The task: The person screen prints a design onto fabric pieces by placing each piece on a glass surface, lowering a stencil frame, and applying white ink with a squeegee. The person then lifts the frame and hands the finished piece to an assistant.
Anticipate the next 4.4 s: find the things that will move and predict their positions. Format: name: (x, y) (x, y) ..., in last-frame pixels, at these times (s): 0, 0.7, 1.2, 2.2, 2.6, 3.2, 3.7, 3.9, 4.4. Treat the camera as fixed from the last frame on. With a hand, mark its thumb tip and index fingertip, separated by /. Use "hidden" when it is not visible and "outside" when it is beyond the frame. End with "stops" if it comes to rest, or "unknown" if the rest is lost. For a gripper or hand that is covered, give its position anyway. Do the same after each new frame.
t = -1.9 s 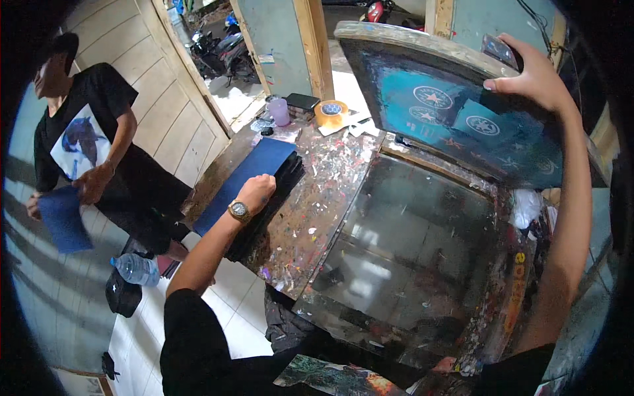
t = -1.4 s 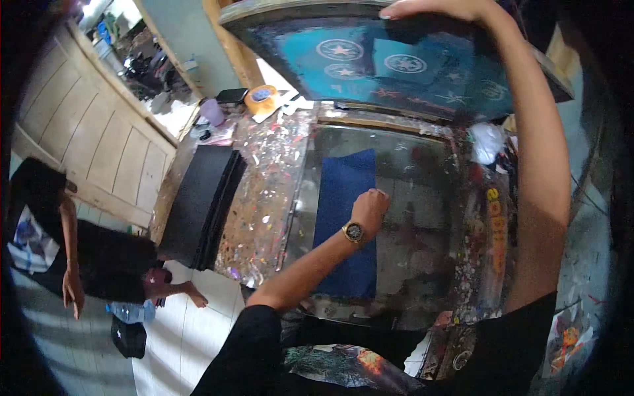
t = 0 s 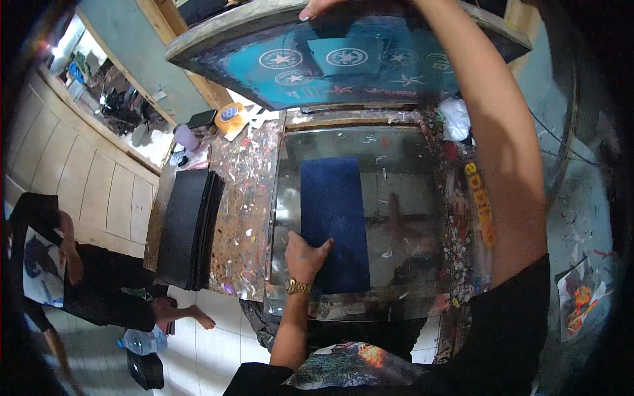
wooden screen printing frame: (342, 57) (344, 63) (344, 66) (348, 63) (346, 62) (344, 64) (342, 59) (343, 57) (352, 84)
stack of blue fabric pieces: (334, 224) (357, 186) stops
left hand: (328, 242)/(300, 236) (327, 193)/(323, 191) (327, 211)/(326, 195) (325, 214)/(325, 199) (325, 213)/(324, 198) (323, 240)/(321, 209) (322, 247)/(323, 214) unknown
right hand: (313, 18)/outside (305, 16)/outside (309, 13)/outside (311, 14)/outside (312, 16)/outside (315, 16)/outside (314, 13)/outside (314, 12)/outside (326, 98)/(335, 28)

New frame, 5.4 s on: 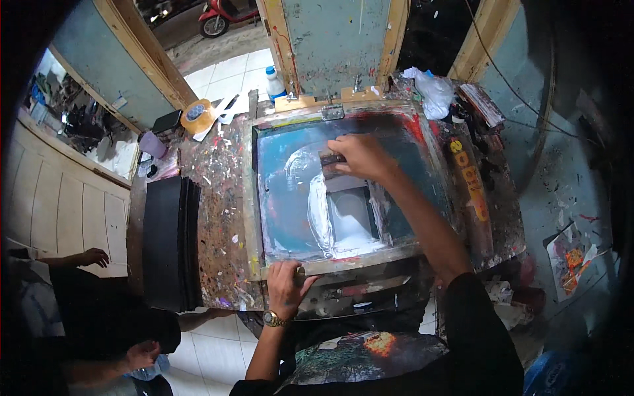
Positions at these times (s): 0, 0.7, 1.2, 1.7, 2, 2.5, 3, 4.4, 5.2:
wooden screen printing frame: (347, 188) (347, 188) (344, 189) (344, 184) (343, 187) (346, 187) (350, 188) (321, 58) (334, 47)
small squeegee: (337, 161) (341, 192) (351, 166) (355, 187) (325, 210) (335, 195) (342, 184) hidden hidden
stack of blue fabric pieces: (357, 182) (357, 182) (357, 182) (357, 182) (357, 182) (357, 182) (357, 182) (357, 182) (343, 183)
blue fabric piece: hidden hidden hidden hidden hidden hidden hidden (326, 185) (172, 259)
left hand: (314, 277)/(299, 265) (314, 276)/(299, 267) (315, 274)/(300, 264) (315, 276)/(301, 266) (315, 277)/(300, 266) (316, 276)/(300, 265) (316, 275)/(300, 265) (310, 158)/(304, 146) (317, 239)/(308, 202)
right hand: (333, 172)/(338, 157) (336, 201)/(341, 190) (354, 170)/(353, 158) (357, 171)/(369, 166) (336, 205)/(327, 199) (341, 201)/(341, 192) (348, 195)/(340, 186) (311, 32)/outside (312, 12)/outside

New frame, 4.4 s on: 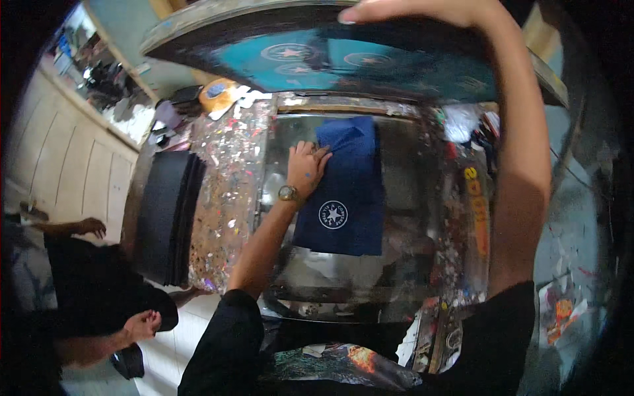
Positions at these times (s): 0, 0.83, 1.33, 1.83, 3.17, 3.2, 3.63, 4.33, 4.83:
wooden screen printing frame: (357, 54) (372, 47) (362, 157) (357, 197) (360, 199) (360, 200) (379, 134) (347, 59) (353, 57)
small squeegee: hidden hidden (365, 134) (349, 236) (342, 262) (341, 263) (387, 80) hidden hidden
stack of blue fabric pieces: (369, 193) (350, 188) (347, 194) stops
blue fabric piece: (335, 188) (160, 233) (160, 233) (160, 233) hidden hidden hidden hidden hidden
blue fabric piece: hidden hidden hidden hidden hidden hidden (364, 214) (322, 181) (158, 224)
left hand: (324, 155)/(321, 142) (314, 239)/(313, 200) (310, 254)/(285, 209) (307, 275)/(293, 257) (308, 273)/(296, 258) (308, 273)/(296, 257) (321, 181)/(294, 148) (297, 154)/(293, 145) (178, 198)/(157, 187)
right hand: (351, 24)/outside (356, 5)/outside (353, 194)/(371, 113) (353, 246)/(355, 225) (340, 272)/(347, 259) (340, 275)/(348, 259) (369, 157)/(385, 55) (358, 18)/outside (368, 8)/outside

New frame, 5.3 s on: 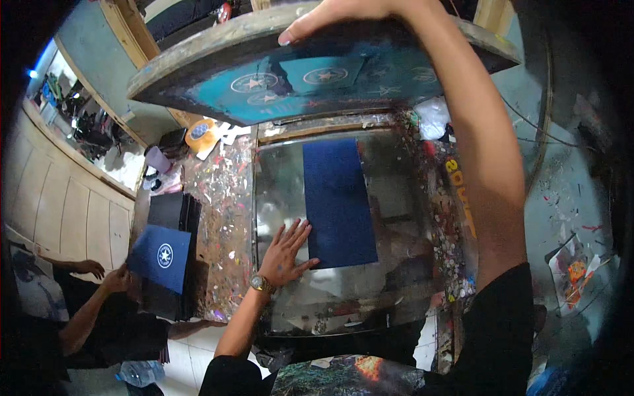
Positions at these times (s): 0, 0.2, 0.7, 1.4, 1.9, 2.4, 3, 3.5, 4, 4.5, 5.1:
wooden screen printing frame: (325, 69) (330, 82) (347, 209) (346, 207) (344, 209) (348, 210) (331, 89) (304, 73) (307, 77) (327, 85) (344, 209)
small squeegee: hidden (308, 10) (337, 241) (332, 182) (337, 255) (340, 269) hidden hidden hidden (301, 12) (340, 247)
blue fabric piece: hidden hidden hidden hidden hidden hidden (343, 203) (203, 216) (174, 262) stops
left hand: (318, 261)/(309, 225) (319, 260)/(311, 221) (311, 291)/(293, 271) (311, 292)/(296, 279) (312, 292)/(297, 280) (305, 284)/(282, 266) (325, 183)/(307, 164) (173, 206)/(161, 199) (290, 253)/(275, 222) (320, 268)/(312, 225) (309, 292)/(295, 272)
right hand: (298, 45)/outside (308, 79)/(317, 2) (344, 253)/(345, 230) (334, 189)/(336, 174) (340, 258)/(343, 248) (342, 281)/(343, 252) (305, 71)/outside (317, 29)/outside (302, 35)/outside (306, 79)/outside (350, 256)/(347, 237)

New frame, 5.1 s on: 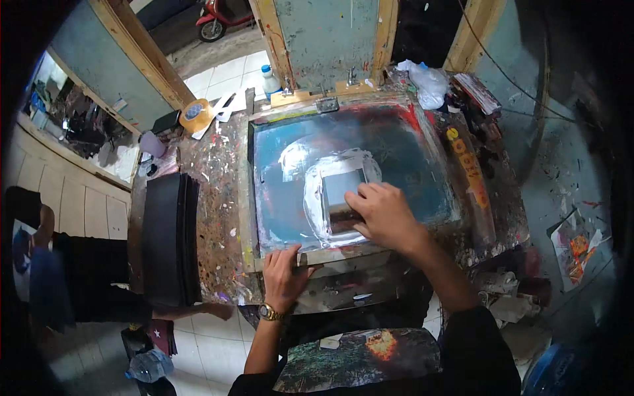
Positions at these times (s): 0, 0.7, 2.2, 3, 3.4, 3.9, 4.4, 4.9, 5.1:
wooden screen printing frame: (347, 178) (352, 177) (325, 56) (301, 43) (311, 36) (325, 38) (352, 178) stops
small squeegee: (345, 217) (337, 160) outside outside outside outside (345, 215) (336, 169) (335, 151)
blue fabric piece: hidden hidden (342, 174) (154, 226) (173, 249) (173, 249) (173, 249) hidden hidden
left hand: (314, 267)/(299, 245) (316, 268)/(305, 252) (325, 156)/(305, 133) (134, 221)/(120, 223) (302, 225)/(289, 190) (320, 237)/(310, 195) (310, 268)/(294, 241) (307, 269)/(297, 250) (313, 268)/(300, 252)
right hand: (356, 226)/(352, 206) (335, 169)/(343, 155) (318, 57)/outside outside (298, 6)/outside (307, 25)/outside (351, 223)/(349, 204) (336, 176)/(338, 162) (332, 159)/(336, 141)

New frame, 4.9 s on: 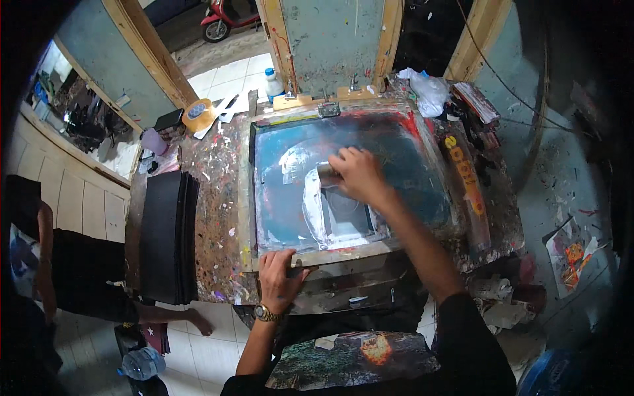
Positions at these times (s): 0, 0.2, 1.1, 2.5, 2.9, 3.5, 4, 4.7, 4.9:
wooden screen printing frame: (345, 181) (346, 183) (349, 184) (311, 48) (318, 46) (328, 58) (347, 181) stops
small squeegee: (334, 174) (333, 156) (342, 244) outside outside outside (339, 216) (335, 163) (322, 163)
stack of blue fabric pieces: hidden hidden hidden (323, 183) (336, 176) (337, 178) hidden hidden hidden
blue fabric piece: hidden hidden hidden (147, 240) (160, 245) (160, 245) (160, 245) hidden hidden
left hand: (303, 272)/(293, 253) (309, 271)/(297, 255) (304, 263)/(286, 245) (117, 239)/(104, 244) (307, 228)/(296, 194) (312, 229)/(295, 186) (313, 268)/(296, 245) (312, 272)/(301, 254) (313, 272)/(302, 255)
right hand: (334, 181)/(336, 167) (330, 164)/(334, 147) (342, 269)/(345, 232) outside (303, 7)/outside (304, 40)/outside (345, 229)/(344, 204) (337, 167)/(336, 151) (325, 167)/(322, 154)

